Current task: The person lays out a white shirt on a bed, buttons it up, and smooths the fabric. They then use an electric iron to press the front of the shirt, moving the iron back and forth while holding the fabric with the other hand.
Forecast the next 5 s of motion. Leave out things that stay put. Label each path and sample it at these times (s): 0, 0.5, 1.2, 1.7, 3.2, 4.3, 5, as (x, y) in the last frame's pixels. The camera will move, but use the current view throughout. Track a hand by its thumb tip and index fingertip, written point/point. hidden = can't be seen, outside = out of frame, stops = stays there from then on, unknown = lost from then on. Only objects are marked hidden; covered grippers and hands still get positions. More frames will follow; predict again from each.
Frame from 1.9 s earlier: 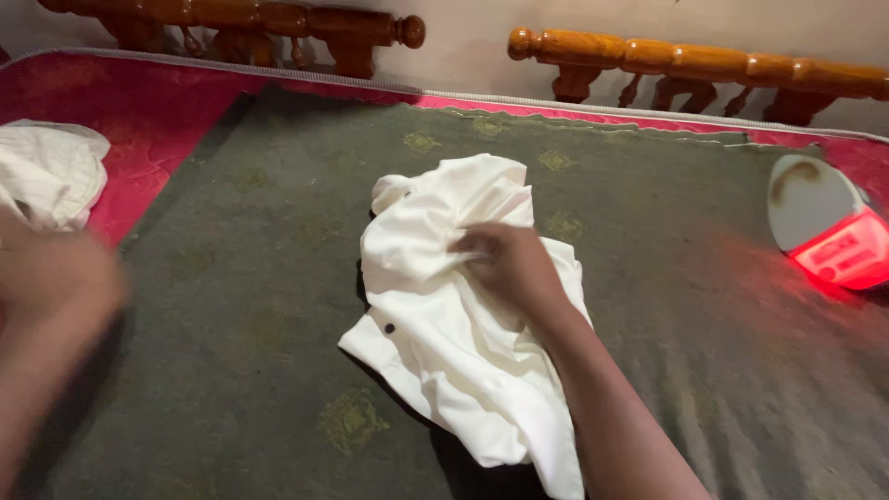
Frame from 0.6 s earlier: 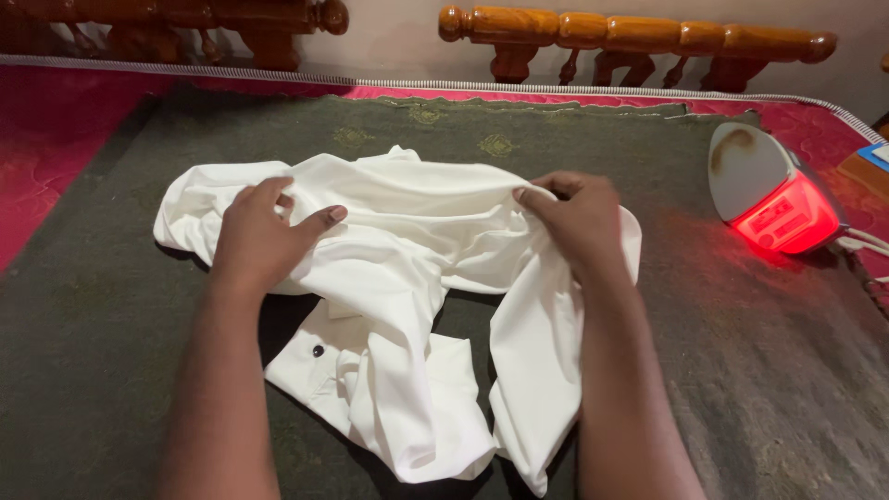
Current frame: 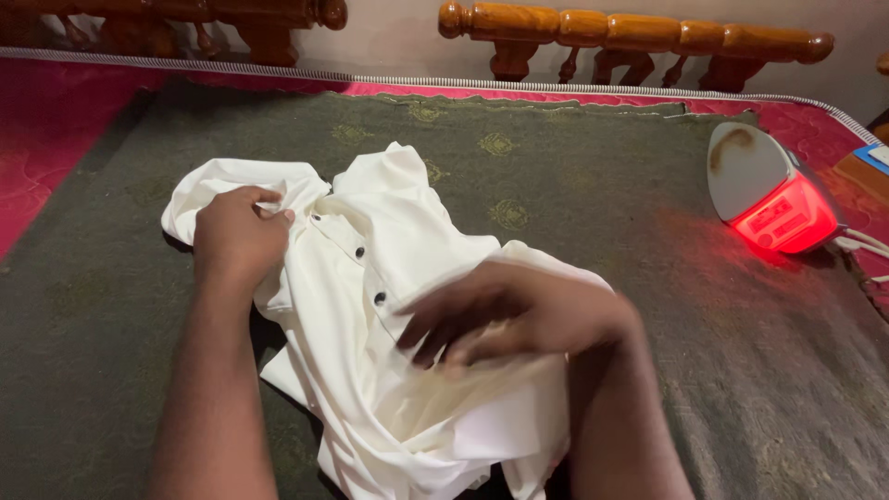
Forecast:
white shirt with dark buttons: (389, 312) (385, 302) (462, 274) (462, 271) (427, 322) (396, 269) (397, 272)
left hand: (293, 219)/(276, 204) (205, 189)/(197, 197) (339, 213)/(326, 198) (360, 277)/(348, 248) (423, 313)/(416, 289) (376, 209)/(351, 195) (485, 347)/(457, 333)
right hand: (448, 347)/(402, 305) (424, 252)/(429, 226) (573, 207)/(589, 199) (568, 301)/(600, 259) (465, 333)/(486, 294) (463, 242)/(471, 230) (489, 308)/(493, 317)

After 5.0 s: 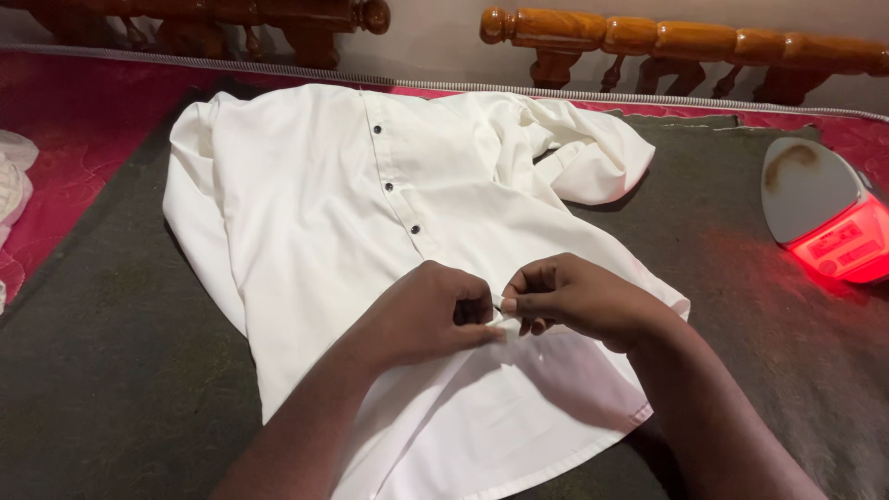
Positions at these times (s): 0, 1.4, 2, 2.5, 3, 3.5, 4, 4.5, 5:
white shirt with dark buttons: (417, 264) (441, 276) (447, 269) (448, 269) (448, 266) (447, 268) (453, 272) (444, 275) (444, 263)
left hand: (497, 344)/(470, 329) (410, 286)/(436, 266) (425, 312)/(459, 298) (454, 298)/(445, 272) (480, 308)/(467, 296) (482, 310)/(477, 300) (462, 330)/(453, 334) (456, 283)/(441, 265) (461, 300)/(453, 290)
right hand: (504, 306)/(507, 316) (584, 247)/(565, 237) (572, 339)/(562, 313) (485, 302)/(490, 294) (488, 297)/(490, 306) (499, 299)/(499, 297) (547, 358)/(553, 363) (473, 297)/(475, 293) (466, 290)/(469, 301)

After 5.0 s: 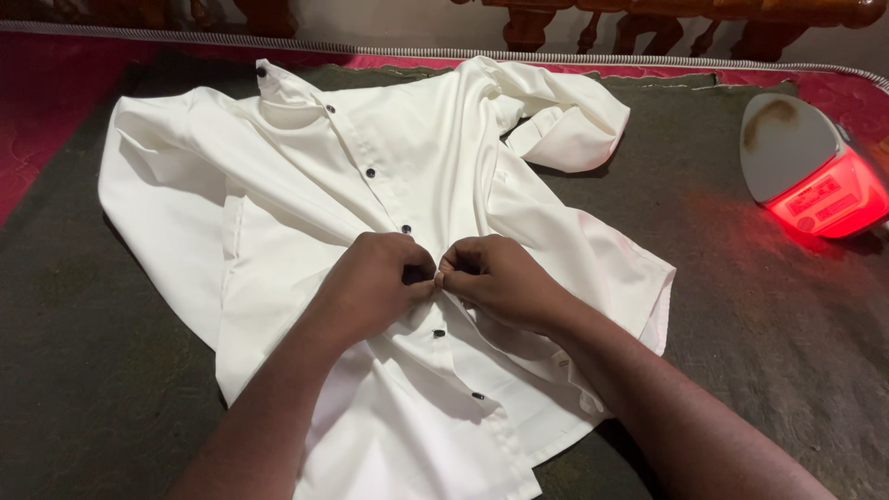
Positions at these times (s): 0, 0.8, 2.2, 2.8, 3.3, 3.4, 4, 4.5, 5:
white shirt with dark buttons: (417, 250) (417, 259) (421, 271) (420, 270) (415, 273) (414, 273) (415, 271) (414, 289) (414, 292)
left hand: (436, 288)/(428, 278) (425, 339)/(420, 335) (442, 285)/(423, 279) (438, 287)/(433, 282) (437, 295)/(434, 286) (443, 299)/(442, 287) (418, 362)/(407, 355) (427, 266)/(412, 266) (437, 293)/(424, 274)
right hand: (440, 277)/(445, 289) (448, 292)/(457, 289) (448, 273)/(455, 276) (451, 273)/(453, 279) (452, 279)/(455, 283) (451, 279)/(454, 279) (504, 335)/(493, 321) (438, 295)/(443, 280) (444, 276)/(448, 285)

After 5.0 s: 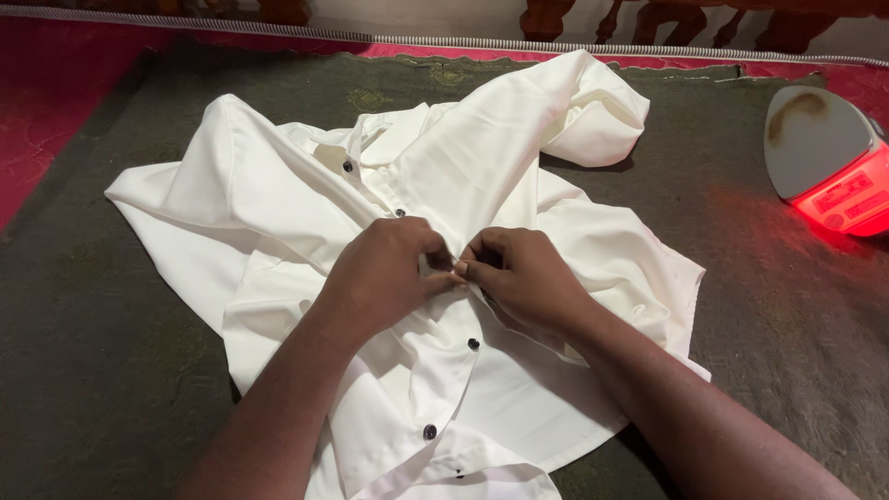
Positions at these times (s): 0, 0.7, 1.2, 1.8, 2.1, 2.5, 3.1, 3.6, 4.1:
left hand: (454, 286)/(440, 266) (461, 300)/(452, 287) (451, 307)/(423, 304) (439, 270)/(429, 254) (444, 271)/(429, 263) (437, 268)/(432, 261) (439, 308)/(432, 298) (456, 267)/(444, 240) (444, 310)/(384, 305)
right hand: (461, 268)/(466, 278) (467, 264)/(463, 262) (521, 309)/(493, 286) (448, 269)/(452, 256) (454, 262)/(461, 257) (448, 257)/(452, 262) (481, 271)/(482, 264) (510, 311)/(524, 305) (547, 260)/(549, 262)

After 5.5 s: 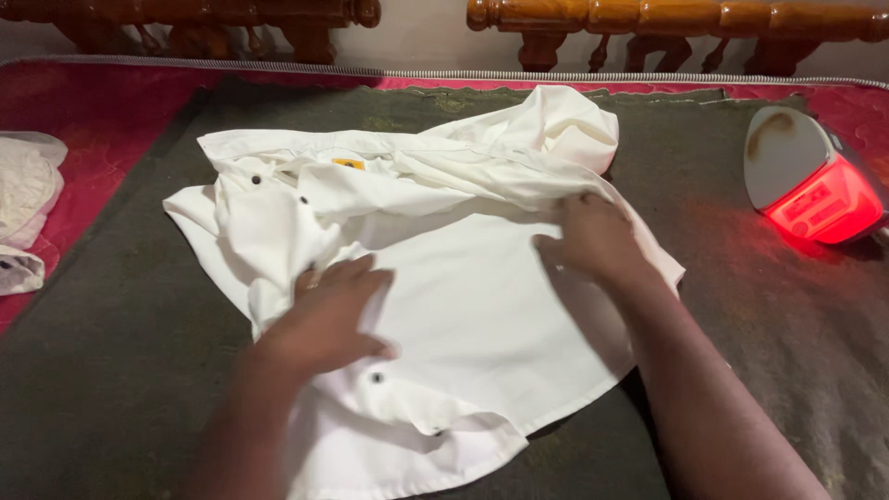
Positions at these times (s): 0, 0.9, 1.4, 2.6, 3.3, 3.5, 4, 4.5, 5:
white shirt with dark buttons: (424, 278) (431, 252) (424, 238) (443, 303) (450, 306) (452, 305) (452, 265) (482, 226) (437, 247)
left hand: (386, 359)/(389, 271) (431, 321)/(427, 242) (422, 337)/(425, 239) outside/(593, 464) (206, 385)/(219, 351) (371, 260)/(362, 238) (468, 184)/(452, 151) (467, 125)/(454, 95) (527, 242)/(518, 194)
right hand: (535, 246)/(560, 214) (517, 238)/(529, 221) (558, 267)/(570, 209) (612, 227)/(622, 211) (547, 249)/(566, 237) (547, 232)/(563, 219) (523, 242)/(530, 209) (572, 224)/(592, 212) (621, 222)/(624, 205)

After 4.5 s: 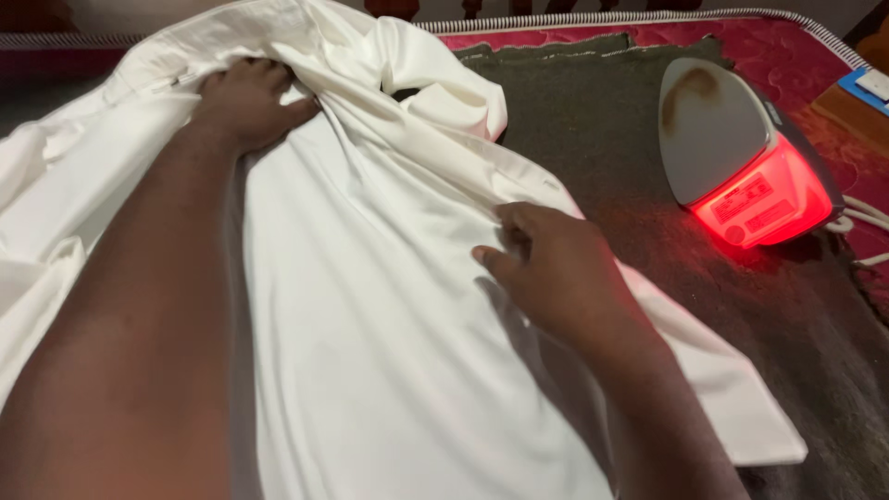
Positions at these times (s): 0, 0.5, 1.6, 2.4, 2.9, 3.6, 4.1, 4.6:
white shirt with dark buttons: (361, 264) (277, 336) (275, 439) (281, 444) (284, 429) (267, 383) (262, 326) (268, 371)
left hand: (321, 109)/(296, 63) (420, 301)/(397, 227) outside outside outside (46, 216)/(65, 202) (45, 183)/outside (56, 218)/(39, 210)
right hand: (482, 265)/(508, 237) (550, 259)/(551, 227) outside outside outside outside outside outside

